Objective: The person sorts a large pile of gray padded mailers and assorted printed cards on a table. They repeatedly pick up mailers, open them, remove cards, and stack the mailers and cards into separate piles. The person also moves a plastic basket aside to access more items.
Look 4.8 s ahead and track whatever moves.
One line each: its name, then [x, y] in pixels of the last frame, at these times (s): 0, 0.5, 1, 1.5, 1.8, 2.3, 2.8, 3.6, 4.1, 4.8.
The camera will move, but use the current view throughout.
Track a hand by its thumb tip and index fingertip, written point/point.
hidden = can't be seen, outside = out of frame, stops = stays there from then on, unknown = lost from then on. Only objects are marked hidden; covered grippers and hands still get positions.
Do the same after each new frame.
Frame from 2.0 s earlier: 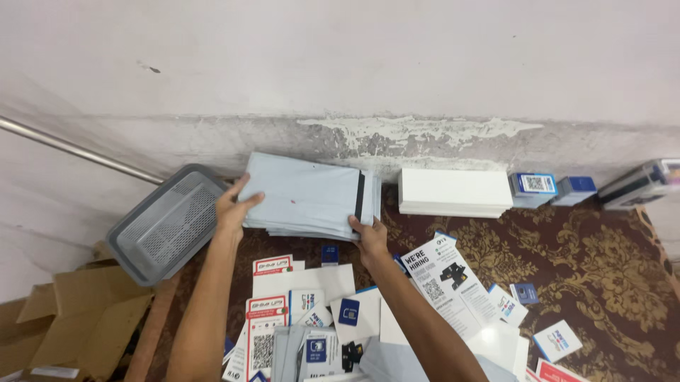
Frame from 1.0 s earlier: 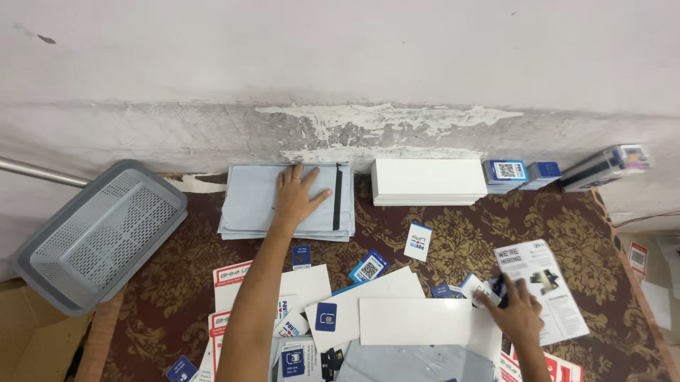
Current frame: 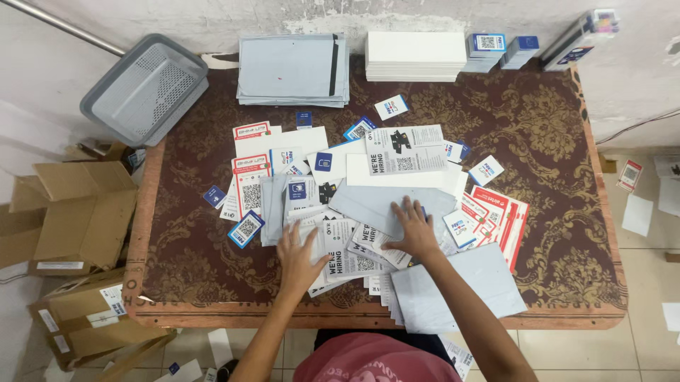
loose bunch of gray mailers: [377, 207] [368, 202] [335, 232] [358, 227] [313, 233] [370, 202] [370, 207] [368, 204] [342, 204] [367, 166]
small bunch of gray mailers: [275, 209] [275, 209] [275, 209] [275, 209] [275, 209] [275, 209] [282, 193] [252, 140] hidden hidden
left hand: [331, 259]/[314, 232] [370, 210]/[355, 210] [325, 244]/[317, 239] [314, 243]/[311, 235] [317, 240]/[312, 234] [284, 207]/[263, 210] [276, 199]/[269, 202] [241, 131]/[231, 107] [317, 143]/[320, 119] [357, 199]/[338, 177]
right hand: [389, 247]/[395, 204] [375, 255]/[373, 238] [470, 308]/[466, 254] [395, 204]/[395, 194] [332, 221]/[333, 207] [379, 195]/[393, 189] [379, 200]/[388, 195] [385, 196]/[388, 193] [397, 185]/[379, 197] [373, 203]/[380, 183]

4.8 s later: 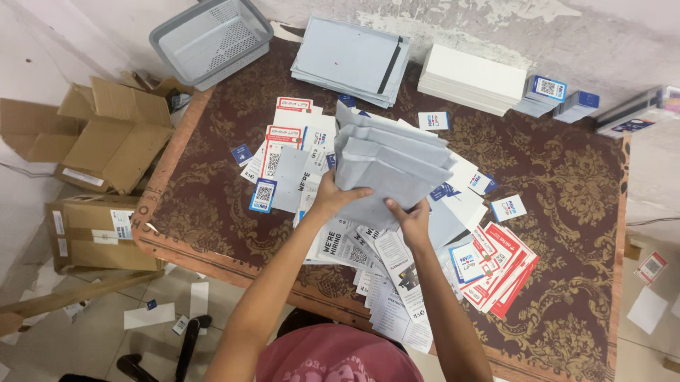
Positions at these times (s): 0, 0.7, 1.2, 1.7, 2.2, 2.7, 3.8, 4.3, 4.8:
loose bunch of gray mailers: [388, 164] [363, 180] [353, 136] [306, 56] [333, 54] [346, 46] [345, 56] stops
stack of hiring flyers: [335, 240] [335, 240] [335, 240] [335, 240] [335, 240] [335, 240] [335, 240] [315, 220] [315, 216]
left hand: [369, 193]/[356, 168] [359, 195]/[344, 178] [349, 150]/[343, 146] [318, 71]/[307, 68] [322, 63]/[327, 53] [332, 66]/[336, 60] [303, 196]/[275, 163] [296, 229]/[276, 219] [294, 235]/[267, 234]
right hand: [384, 201]/[396, 185] [377, 195]/[392, 173] [380, 162]/[385, 155] [384, 83]/[387, 81] [368, 75]/[379, 75] [385, 65]/[393, 71] [333, 206]/[345, 152] [336, 232]/[345, 187] [334, 226]/[353, 187]

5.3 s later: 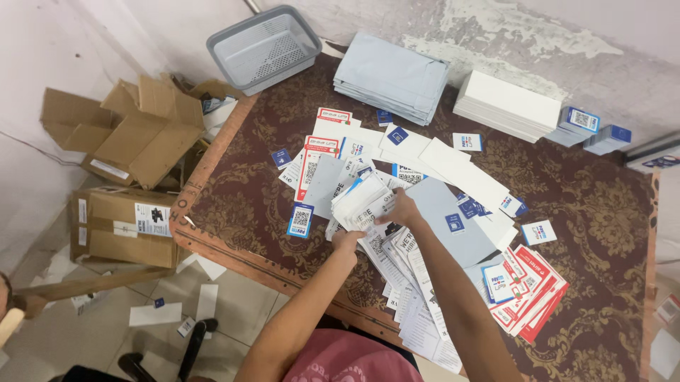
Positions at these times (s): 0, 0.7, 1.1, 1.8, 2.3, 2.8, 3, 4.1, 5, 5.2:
stack of hiring flyers: [363, 202] [349, 225] [362, 211] [371, 173] [390, 182] [376, 181] [373, 183] [352, 186] [377, 200] [379, 203]
gray mailer with black strip: [324, 183] [324, 183] [328, 182] [352, 138] stops
left hand: [366, 234]/[359, 225] [361, 237]/[341, 248] [364, 222]/[341, 226] [384, 179]/[358, 154] [394, 190]/[388, 165] [381, 178]/[374, 166] [378, 180]/[370, 169] [362, 180]/[356, 174] [357, 196]/[353, 179] [368, 202]/[367, 190]
right hand: [376, 225]/[394, 192] [373, 203]/[395, 176] [390, 205]/[389, 193] [402, 175]/[406, 165] [428, 169]/[432, 156] [441, 166]/[441, 157] [424, 166]/[424, 161] [393, 192]/[391, 189] [421, 196]/[422, 188] [420, 204]/[420, 193]

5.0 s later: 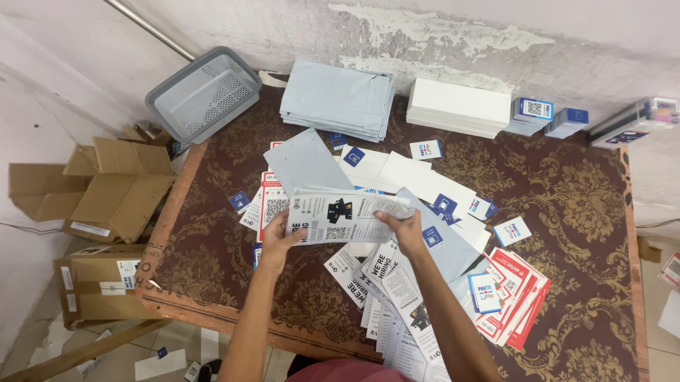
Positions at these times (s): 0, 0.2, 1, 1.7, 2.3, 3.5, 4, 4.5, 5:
gray plastic basket: [203, 95] [203, 95] [203, 95] [203, 95] [203, 95] [139, 175] [141, 175] [141, 175] [132, 172]
stack of hiring flyers: [345, 216] [349, 219] [350, 213] [339, 206] [359, 185] [227, 100] [212, 55] [251, 97] [254, 100]
left hand: [307, 230]/[303, 211] [323, 232]/[320, 219] [331, 226]/[326, 217] [320, 229]/[315, 216] [231, 114]/[209, 85] [185, 195]/[176, 188] [186, 198]/[176, 191] [187, 197]/[175, 190] [171, 190]/[164, 185]
right hand: [376, 217]/[377, 207] [375, 226]/[374, 215] [378, 224]/[377, 217] [370, 209]/[370, 206] [379, 207]/[377, 202] [225, 118]/[229, 114] [211, 92]/[215, 90] [240, 119]/[246, 120] [225, 116]/[227, 126]

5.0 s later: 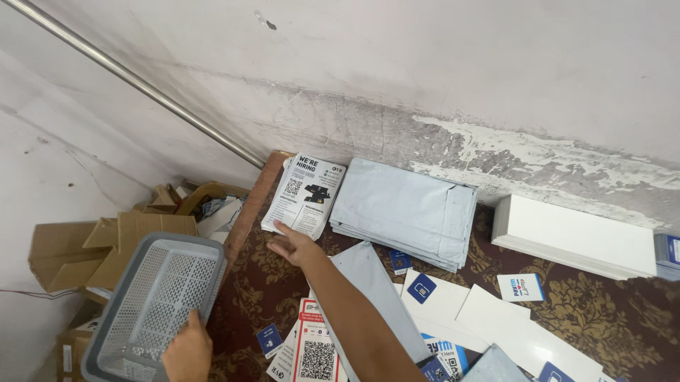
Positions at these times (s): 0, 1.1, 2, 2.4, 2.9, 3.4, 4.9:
gray plastic basket: [156, 309] [179, 369] hidden hidden hidden hidden hidden
gray mailer with black strip: [377, 297] [374, 336] [412, 219] [409, 220] [409, 220] [409, 220] hidden
thin stack of gray mailers: [495, 366] [495, 366] [495, 366] outside [468, 340] [412, 315] [411, 223]
left hand: [200, 325]/[193, 316] [348, 358]/[322, 342] [388, 223]/[378, 222] outside/[453, 375] outside [358, 321]/[359, 323] outside/[305, 361]
right hand: [275, 227]/[275, 235] [398, 353]/[403, 345] [513, 373]/[537, 348] outside outside [516, 370]/[523, 356] [450, 378]/[467, 315]

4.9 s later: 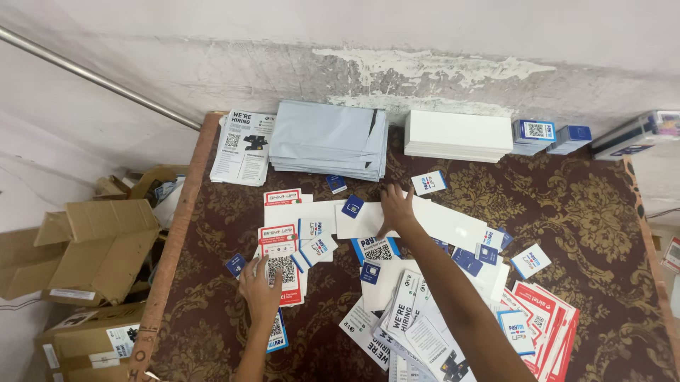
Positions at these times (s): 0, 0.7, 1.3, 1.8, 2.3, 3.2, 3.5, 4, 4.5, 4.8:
bunch of white envelopes: [430, 221] [391, 216] [385, 215] [388, 213] [405, 228] [398, 226] [405, 212] [465, 122] [455, 129] [458, 126]
left hand: [281, 271]/[268, 257] [336, 230]/[325, 187] [322, 165]/[323, 154] [369, 226]/[381, 190] [378, 227]/[376, 196] [364, 230]/[363, 216] [366, 207]/[363, 202] [432, 111]/[424, 103] [409, 94]/[417, 114] [393, 98]/[398, 123]
right hand: [381, 239]/[387, 192] [404, 241]/[398, 236] [403, 206]/[403, 182] [458, 259]/[447, 224] [422, 220]/[417, 215] [429, 236]/[430, 225] [443, 221]/[447, 209] [521, 125]/[528, 118] [518, 119]/[506, 134] [524, 124]/[506, 140]

